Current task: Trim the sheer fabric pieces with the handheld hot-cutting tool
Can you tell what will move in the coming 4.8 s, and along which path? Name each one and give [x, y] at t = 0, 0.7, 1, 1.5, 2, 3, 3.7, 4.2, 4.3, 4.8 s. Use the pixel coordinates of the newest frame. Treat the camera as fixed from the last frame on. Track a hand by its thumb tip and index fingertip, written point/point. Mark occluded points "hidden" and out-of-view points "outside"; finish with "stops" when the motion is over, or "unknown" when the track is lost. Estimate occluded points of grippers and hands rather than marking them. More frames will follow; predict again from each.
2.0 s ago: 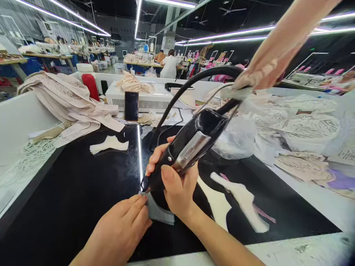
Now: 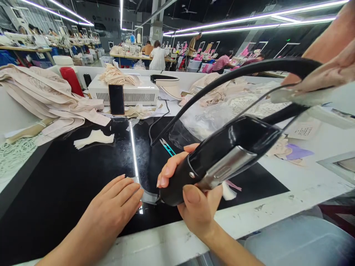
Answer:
black handheld hot-cutting tool: [219, 161] [224, 163] [231, 157] [218, 156] [220, 163] [142, 143] [196, 155] [199, 170] stops
sheer fabric piece: [143, 194] [130, 194] [130, 195] [130, 195] [130, 196] [117, 197] [130, 194] stops
left hand: [139, 201]/[144, 194] [153, 201]/[155, 201] [150, 202]/[154, 202] [150, 203]/[155, 201] [152, 206]/[153, 202] [107, 201]/[110, 201] [103, 216]/[113, 206] [102, 220]/[111, 203] [103, 219]/[110, 202] [101, 215]/[110, 198]
right hand: [181, 182]/[185, 165] [183, 186]/[186, 164] [192, 181]/[195, 153] [181, 173]/[189, 156] [181, 180]/[186, 165] [95, 176]/[125, 149] [155, 186]/[169, 150] [170, 187]/[180, 155] [165, 187]/[180, 156] [164, 182]/[179, 155]

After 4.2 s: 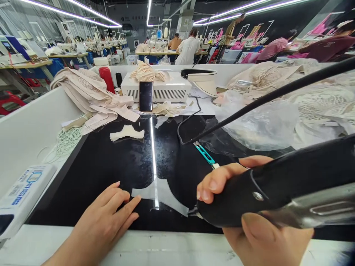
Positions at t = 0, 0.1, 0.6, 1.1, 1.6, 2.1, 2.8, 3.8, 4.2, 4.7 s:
black handheld hot-cutting tool: [288, 188] [283, 189] [281, 187] [194, 134] [170, 135] [169, 136] [168, 143] [239, 155] [212, 149] [207, 147]
sheer fabric piece: [159, 192] [159, 192] [160, 192] [158, 194] [150, 192] [149, 191] [148, 194] [157, 202] stops
left hand: [135, 212]/[141, 198] [135, 212]/[140, 197] [133, 208]/[140, 192] [134, 205]/[142, 193] [135, 203]/[142, 192] [135, 204]/[141, 192] [124, 196]/[131, 194] [142, 204]/[154, 196] [140, 227]/[158, 192] [142, 227]/[160, 191]
right hand: [239, 202]/[243, 163] [229, 199]/[243, 164] [225, 193]/[242, 163] [156, 152]/[170, 133] [138, 154]/[153, 133] [136, 152]/[152, 142] [135, 164]/[147, 150] [195, 176]/[199, 144] [173, 174]/[182, 146] [166, 169]/[178, 141]

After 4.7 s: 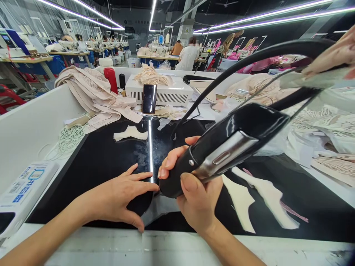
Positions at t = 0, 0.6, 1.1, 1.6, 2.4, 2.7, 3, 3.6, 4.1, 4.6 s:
black handheld hot-cutting tool: [221, 150] [218, 156] [215, 167] [210, 173] [225, 143] [206, 145] [208, 147] [207, 154] [215, 164] [226, 163]
sheer fabric piece: [159, 205] [158, 206] [150, 215] [147, 218] [148, 188] [147, 192] [147, 192] [146, 195] [146, 195] [153, 187]
left hand: [146, 227]/[164, 192] [147, 232]/[166, 189] [145, 229]/[163, 190] [147, 223]/[161, 193] [148, 199]/[157, 180] [148, 220]/[158, 184] [148, 221]/[159, 184] [144, 216]/[161, 184] [147, 215]/[161, 186] [145, 195]/[154, 181]
right hand: [182, 170]/[189, 143] [177, 171]/[187, 155] [163, 183]/[183, 161] [156, 196]/[173, 168] [179, 157]/[202, 148] [166, 159]/[187, 151] [167, 159]/[185, 146] [165, 170]/[183, 148] [164, 185]/[183, 155] [182, 178]/[195, 155]

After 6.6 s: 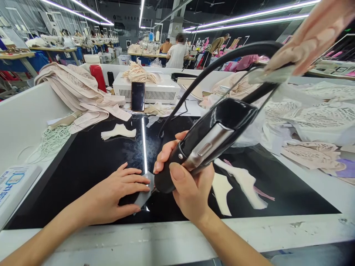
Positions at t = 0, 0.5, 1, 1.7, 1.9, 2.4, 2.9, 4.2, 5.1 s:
black handheld hot-cutting tool: [204, 144] [197, 148] [193, 157] [224, 144] [222, 145] [235, 143] [233, 142] [259, 121] [259, 121]
sheer fabric piece: [147, 189] [145, 193] [142, 199] [148, 190] [148, 190] [150, 190] [147, 189] [142, 191] [125, 157]
left hand: [137, 207]/[151, 193] [139, 211]/[151, 192] [141, 213]/[152, 191] [144, 214]/[156, 189] [143, 214]/[156, 188] [142, 213]/[156, 190] [138, 182]/[145, 171] [135, 172]/[142, 170] [127, 149]/[124, 157]
right hand: [162, 161]/[179, 147] [156, 165]/[174, 149] [155, 175]/[165, 152] [183, 154]/[196, 140] [180, 154]/[194, 142] [196, 149]/[210, 135] [192, 149]/[203, 138] [147, 182]/[144, 183] [136, 151]/[134, 152]

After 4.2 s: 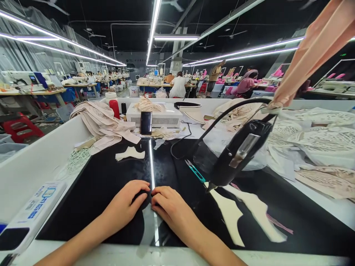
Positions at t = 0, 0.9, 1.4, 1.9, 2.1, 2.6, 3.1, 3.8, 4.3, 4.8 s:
sheer fabric piece: [150, 214] [135, 177] [130, 152] [131, 153] [131, 154] [132, 152] hidden hidden hidden hidden
sheer fabric piece: hidden hidden hidden hidden hidden [227, 212] [227, 212] [227, 213] [235, 181] [278, 229]
left hand: [143, 194]/[149, 192] [137, 170]/[134, 178] [129, 148]/[127, 146] [131, 155]/[129, 150] [128, 154]/[126, 156] [135, 164]/[134, 165] [196, 229]/[202, 234] [209, 233]/[215, 227] [209, 237]/[217, 231] [211, 223]/[219, 227]
right hand: [155, 206]/[152, 206] [145, 173]/[143, 174] [135, 149]/[134, 151] [134, 153]/[136, 151] [133, 153]/[134, 154] [142, 265]/[142, 257] [228, 233]/[224, 227] [232, 223]/[227, 232] [252, 173]/[241, 177] [311, 213]/[270, 219]

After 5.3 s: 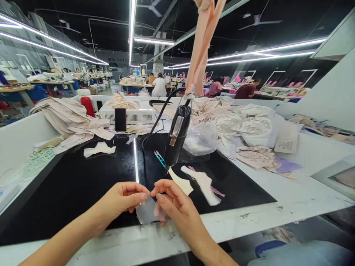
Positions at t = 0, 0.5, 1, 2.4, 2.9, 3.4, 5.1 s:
sheer fabric piece: [149, 211] [127, 205] [121, 202] [123, 193] stops
sheer white fabric piece: [204, 183] [204, 183] [204, 183] [204, 183] [204, 183] [192, 171] [133, 223]
left hand: [150, 195]/[149, 198] [127, 190]/[122, 196] [120, 187]/[113, 195] unknown
right hand: [157, 194]/[153, 188] [146, 206]/[144, 206] [144, 205]/[138, 208] [192, 179]/[190, 173] [193, 174]/[191, 180] [197, 173]/[192, 180] [132, 203]/[127, 204]

